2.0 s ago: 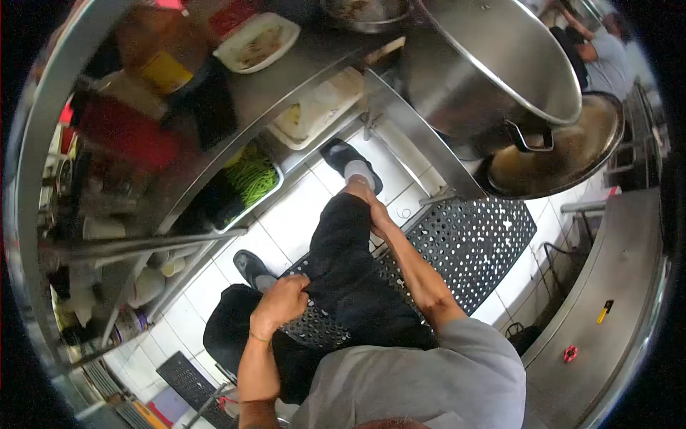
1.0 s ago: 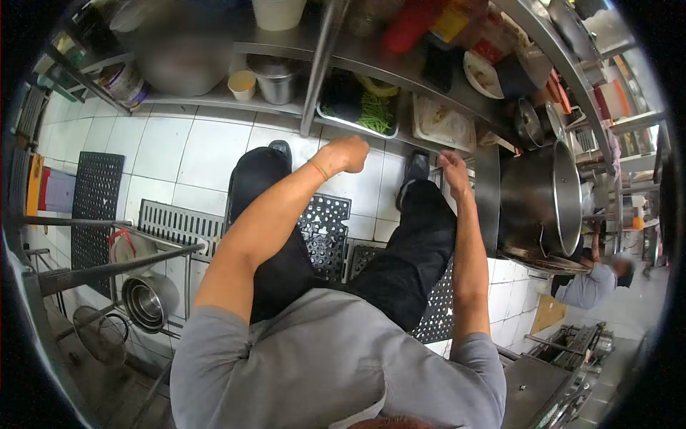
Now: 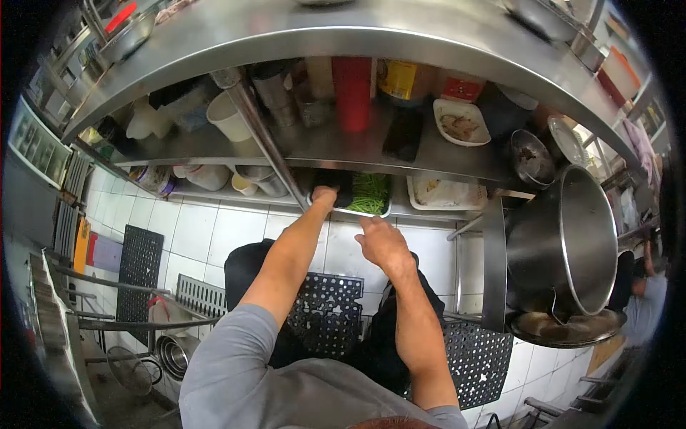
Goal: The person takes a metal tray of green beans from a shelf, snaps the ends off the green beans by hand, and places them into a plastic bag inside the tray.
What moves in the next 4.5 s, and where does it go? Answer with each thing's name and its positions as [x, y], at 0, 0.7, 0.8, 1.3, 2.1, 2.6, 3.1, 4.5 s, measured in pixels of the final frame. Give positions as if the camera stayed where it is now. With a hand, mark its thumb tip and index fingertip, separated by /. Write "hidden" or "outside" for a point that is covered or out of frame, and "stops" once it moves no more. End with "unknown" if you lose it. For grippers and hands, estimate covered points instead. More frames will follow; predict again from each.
metal tray of green beans: [353, 193] [357, 196] [358, 195] [357, 194] [346, 196] [352, 231] [334, 259] [327, 335]
yellow plastic bag: [368, 168] [368, 168] [368, 168] [368, 168] [363, 176] [372, 205] [373, 227] [366, 356]
dark cloth: [333, 184] [199, 154] [191, 106] hidden hidden hidden hidden hidden
left hand: [339, 187]/[331, 194] [185, 149]/[185, 146] [176, 90]/[183, 83] [264, 174]/[263, 177] [327, 216]/[333, 209] [312, 255]/[320, 247] [272, 304]/[287, 286] [230, 278]/[223, 267]
right hand: [360, 238]/[366, 226] [361, 238]/[367, 228] [367, 235]/[372, 226] [365, 233]/[369, 223] [391, 240]/[394, 232] [406, 230]/[407, 226] [444, 210]/[439, 206] [435, 366]/[437, 352]

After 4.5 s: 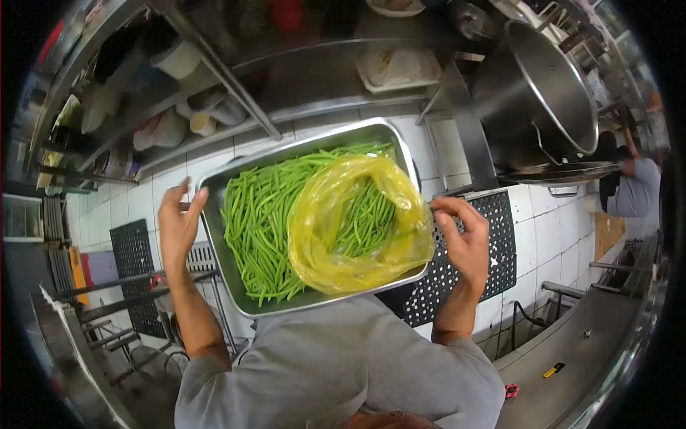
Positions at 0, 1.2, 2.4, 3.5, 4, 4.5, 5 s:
green bean: hidden hidden [315, 220] [365, 247] hidden hidden hidden
left hand: [200, 192]/[193, 189] [337, 259]/[337, 245] [304, 200]/[321, 206] [362, 276]/[367, 266] [361, 216]/[359, 206] [343, 164]/[349, 165] [362, 206]/[373, 203]
right hand: [438, 219]/[435, 204] [351, 262]/[351, 253] [383, 210]/[368, 206] [373, 228]/[363, 231] [407, 200]/[398, 200] [384, 205]/[378, 199] [378, 201]/[370, 199]

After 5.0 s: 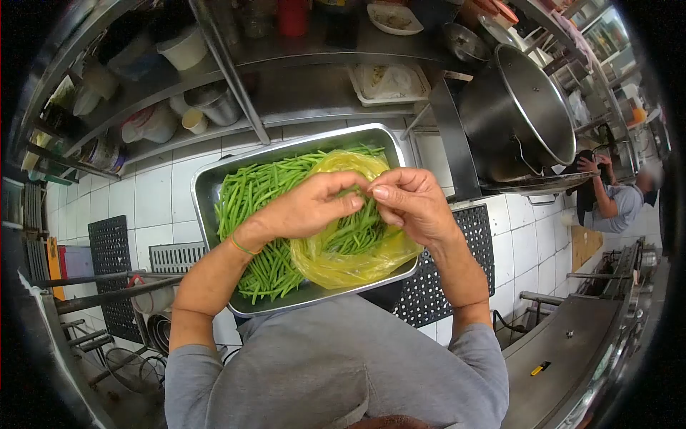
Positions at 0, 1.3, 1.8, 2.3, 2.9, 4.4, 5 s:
green bean: [364, 193] [340, 200] [340, 210] [314, 183] [300, 156] hidden hidden
green bean: hidden hidden hidden hidden [368, 199] [368, 235] [350, 238]
left hand: [363, 196]/[372, 196] [347, 172]/[347, 198] [351, 176]/[348, 203] [325, 154]/[327, 181] [324, 159]/[330, 158] [365, 240]/[355, 242] [371, 225]/[359, 240]
right hand: [378, 192]/[370, 191] [388, 196]/[377, 196] [356, 229]/[351, 224] [361, 228]/[357, 223] [371, 214]/[366, 216] [381, 241]/[384, 234] [389, 204]/[388, 199]

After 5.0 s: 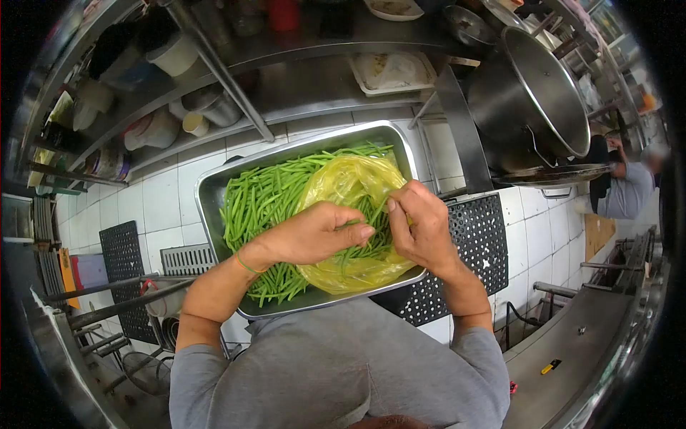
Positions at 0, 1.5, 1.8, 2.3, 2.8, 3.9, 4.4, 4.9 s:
green bean: [352, 245] [349, 197] [357, 259] [250, 172] hidden hidden hidden hidden
green bean: hidden hidden hidden hidden hidden [384, 222] [358, 229] [366, 224]
left hand: [373, 231]/[362, 246] [363, 210]/[355, 209] [363, 263]/[367, 250] [257, 184]/[251, 204] [299, 231]/[298, 211] [381, 238]/[371, 235] [358, 199]/[360, 217] [365, 221]/[363, 218]
right hand: [392, 206]/[392, 202] [362, 226]/[355, 231] [377, 217]/[370, 222] [399, 216]/[396, 209] [372, 233]/[376, 234] [394, 223]/[390, 227] [404, 210]/[387, 203] [372, 231]/[363, 239]

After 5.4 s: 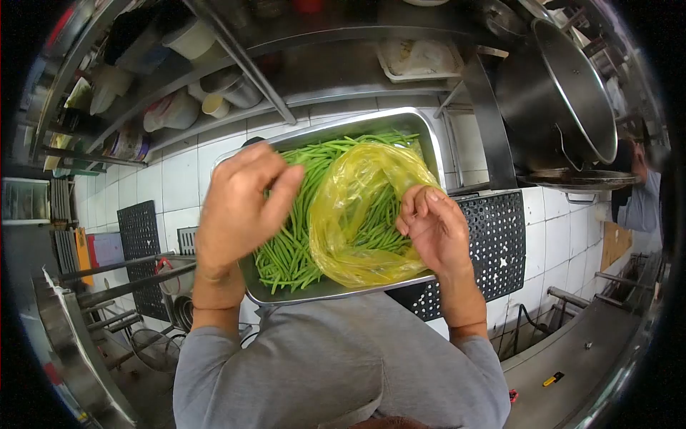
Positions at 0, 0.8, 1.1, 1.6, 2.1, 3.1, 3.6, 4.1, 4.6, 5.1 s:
green bean: hidden hidden [388, 230] [368, 231] [383, 221] [354, 191] [364, 231] hidden hidden hidden
left hand: [300, 185]/[288, 180] [347, 222]/[347, 210] [384, 253]/[375, 246] [371, 233]/[361, 247] [384, 232]/[378, 240] [326, 166]/[340, 174] [362, 229]/[366, 225] [288, 181]/[285, 176] [357, 249]/[360, 245] [359, 244]/[351, 240]
right hand: [431, 194]/[420, 211] [370, 249]/[367, 240] [400, 227]/[393, 221] [393, 237]/[387, 213] [393, 223]/[388, 213] [392, 225]/[365, 224] [372, 232]/[367, 241] [415, 217]/[411, 212] [428, 198]/[418, 213] [405, 217]/[393, 209]

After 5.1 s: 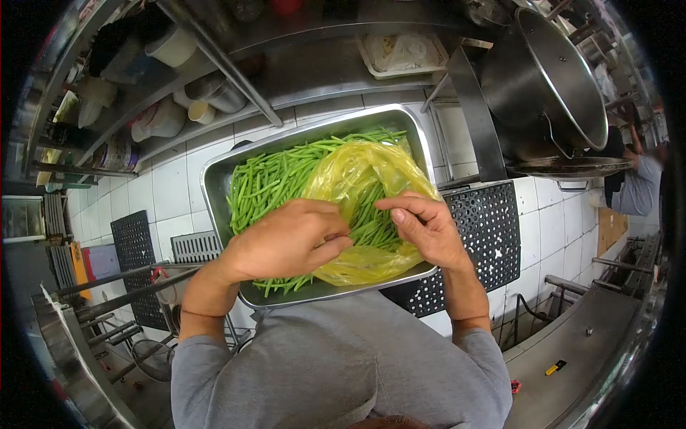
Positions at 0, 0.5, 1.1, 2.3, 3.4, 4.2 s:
green bean: hidden [364, 231] [374, 225] [361, 203] hidden hidden
left hand: [348, 244]/[340, 241] [352, 248]/[345, 239] [369, 248]/[358, 239] [358, 213]/[358, 204] [330, 223]/[332, 202] [384, 217]/[388, 211]
right hand: [393, 214]/[381, 207] [385, 230]/[378, 223] [386, 216]/[385, 213] [372, 230]/[363, 239] [396, 206]/[377, 210] [431, 207]/[409, 184]

